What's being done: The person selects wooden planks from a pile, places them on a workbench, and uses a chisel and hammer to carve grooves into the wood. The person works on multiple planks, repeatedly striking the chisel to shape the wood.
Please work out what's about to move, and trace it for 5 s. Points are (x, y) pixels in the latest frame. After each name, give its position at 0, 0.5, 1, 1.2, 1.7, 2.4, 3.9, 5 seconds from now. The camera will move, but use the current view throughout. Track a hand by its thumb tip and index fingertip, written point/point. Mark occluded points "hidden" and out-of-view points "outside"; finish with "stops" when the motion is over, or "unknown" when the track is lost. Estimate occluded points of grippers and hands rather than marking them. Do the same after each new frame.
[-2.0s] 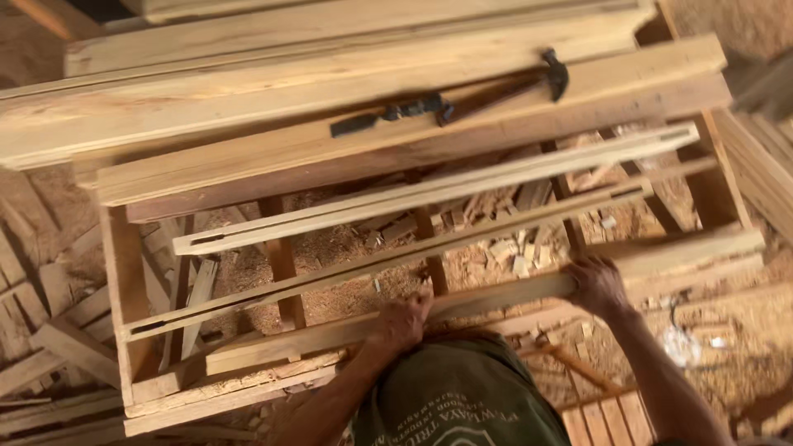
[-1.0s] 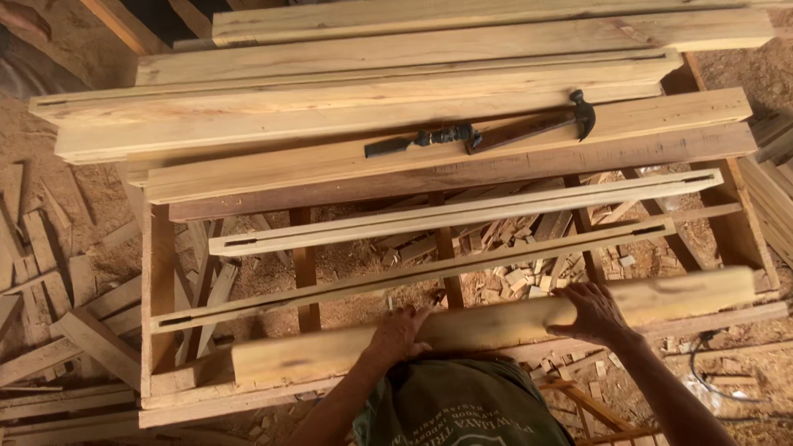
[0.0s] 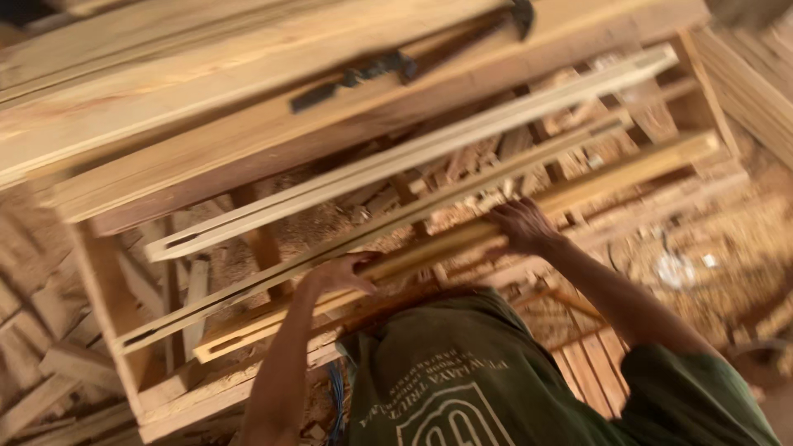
long grooved wooden plank: (452, 242) (456, 250) (450, 251) (461, 245) (449, 256) (450, 279) (453, 270) (399, 299)
left hand: (381, 294)/(369, 254) (365, 282)/(358, 267) (380, 248)/(370, 218) (399, 236)/(383, 207) (390, 294)/(371, 257) (431, 276)/(407, 281) (435, 334)/(417, 308) (495, 419)/(494, 415)
right hand: (477, 259)/(475, 213) (458, 254)/(486, 239) (392, 297)/(390, 261) (398, 292)/(399, 254) (437, 273)/(446, 239) (475, 279)/(483, 252) (517, 270)/(495, 217) (522, 341)/(521, 335)

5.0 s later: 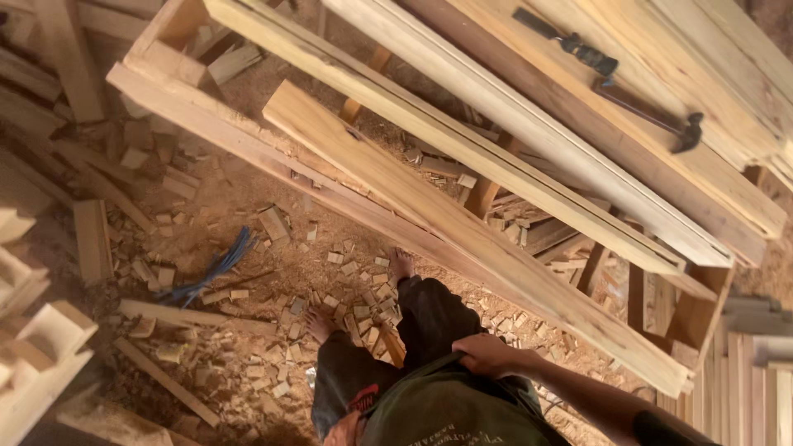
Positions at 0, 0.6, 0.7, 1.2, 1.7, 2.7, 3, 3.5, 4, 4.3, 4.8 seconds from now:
short plank with tenon ends: hidden hidden hidden hidden outside (471, 334) (534, 279) (544, 283) stops
claw hammer: (650, 113) (650, 113) (650, 113) (650, 113) (650, 113) (650, 113) (650, 113) (650, 113) (650, 113) (657, 131) (674, 135)
chisel with black taped handle: (570, 45) (570, 45) (570, 45) (570, 45) (570, 45) (570, 45) (570, 45) (570, 45) (570, 45) (650, 117) (668, 113)
left hand: (363, 403)/(361, 401) (359, 357)/(349, 361) (358, 360)/(347, 360) (249, 355)/(240, 356) outside (413, 319)/(382, 268) (468, 277)/(432, 241) (416, 305)/(407, 293) (356, 309)/(354, 301) (362, 296)/(359, 288) (367, 301)/(362, 292)
right hand: (458, 360)/(456, 356) (419, 335)/(415, 330) (419, 335)/(412, 324) (412, 304)/(404, 301) (434, 290)/(435, 292) (466, 308)/(486, 292) (519, 283)/(533, 254) (571, 110)/(604, 82) (576, 74)/(591, 75) (625, 118)/(647, 101) (643, 124)/(662, 122)

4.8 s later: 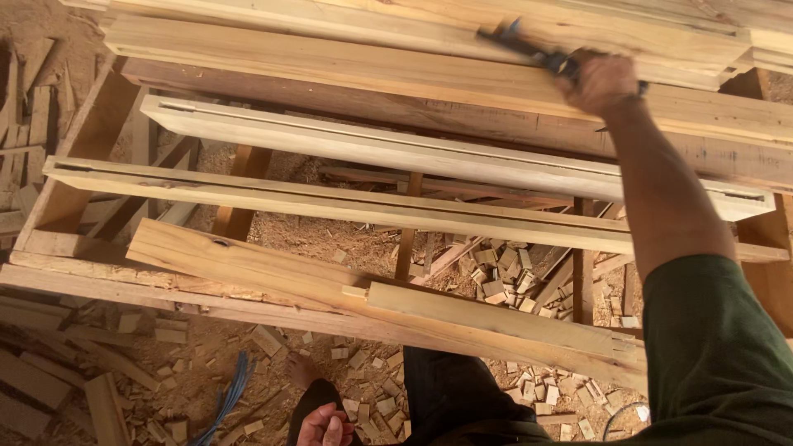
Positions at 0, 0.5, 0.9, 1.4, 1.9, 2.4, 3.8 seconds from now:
claw hammer: (582, 77) (670, 34) (309, 393) outside (301, 444) outside outside
chisel with black taped handle: (545, 58) (764, 39) (302, 322) outside outside outside (329, 413)
left hand: (335, 401)/(333, 390) (380, 405)/(388, 385) outside/(414, 425) outside/(389, 437) outside/(366, 423) outside/(369, 408) outside
right hand: (561, 82)/(583, 70) outside/(689, 17) (309, 364)/(311, 342) outside outside outside outside/(345, 438)

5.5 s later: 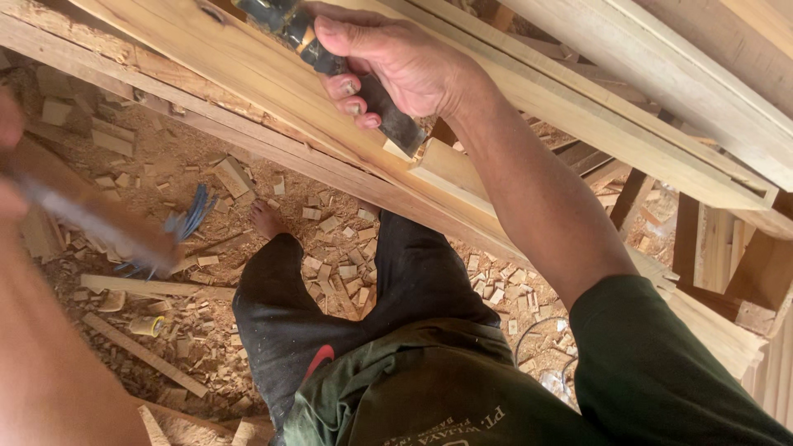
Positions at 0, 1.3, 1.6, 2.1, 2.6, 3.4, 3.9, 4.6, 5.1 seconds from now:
short plank with tenon ends: (489, 192) (539, 212) (536, 214) (487, 213) stops
claw hammer: hidden (362, 157) (364, 150) (338, 185) (126, 163) (160, 142) (143, 161) (164, 150) (182, 192)
chisel with black taped handle: (328, 62) (579, 194) (572, 188) (463, 59) (344, 95) (357, 93) (350, 106) (346, 131) (386, 74)
right hand: (319, 27)/(280, 26) (549, 218)/(554, 194) (543, 215)/(550, 195) outside/(461, 32) (336, 63)/(305, 78) (353, 75)/(332, 73) (353, 104)/(326, 83) (351, 124)/(318, 111) (385, 120)/(363, 93)

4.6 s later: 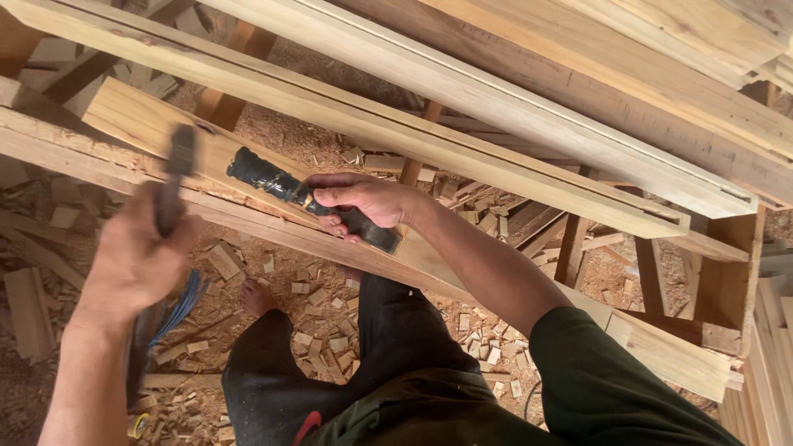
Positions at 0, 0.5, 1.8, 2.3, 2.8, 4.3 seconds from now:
short plank with tenon ends: (458, 275) (458, 275) (458, 275) (458, 275) (458, 275) (496, 273)
claw hammer: (164, 229) (176, 261) (284, 257) (349, 236) (315, 293) (369, 224)
chisel with black taped handle: (316, 202) (339, 156) (433, 206) (495, 146) (423, 229) (552, 287)
left hand: (191, 221)/(180, 224) (205, 249)/(191, 251) (298, 270)/(284, 247) (320, 241)/(328, 218) (324, 247)/(335, 228) (397, 218)/(386, 215)
right hand: (318, 196)/(292, 189) (340, 189)/(324, 171) (396, 224)/(399, 218) (420, 180)/(427, 191) (385, 244)/(384, 236) (524, 305)/(530, 277)

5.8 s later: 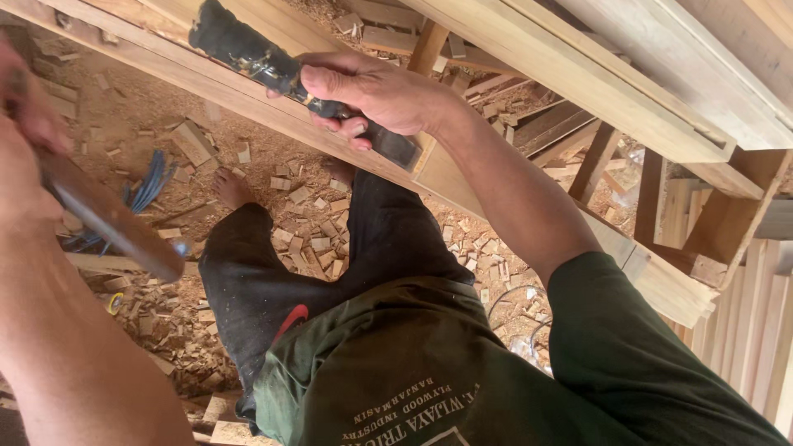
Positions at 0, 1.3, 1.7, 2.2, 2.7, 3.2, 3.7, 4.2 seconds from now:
short plank with tenon ends: (471, 192) (471, 192) (471, 192) (471, 192) (471, 192) (471, 192) (561, 239) outside
claw hammer: (50, 167) (203, 93) (142, 152) (259, 179) (416, 182) (371, 182) (352, 220) (465, 219)
chisel with black taped handle: (316, 97) (361, 75) (449, 96) (496, 140) (581, 46) (530, 139) (517, 179) hidden
left hand: (68, 76)/(77, 96) (210, 105)/(204, 110) (174, 146)/(161, 147) (259, 193)/(246, 154) (372, 189)/(409, 130) (364, 189)/(371, 179) (379, 209)/(367, 215) (496, 264)/(482, 201)
right hand: (309, 78)/(283, 77) (356, 62)/(329, 52) (417, 136)/(414, 116) (451, 165)/(459, 160) (471, 92)/(476, 92) (479, 146)/(488, 122) (467, 203)/(499, 128) outside

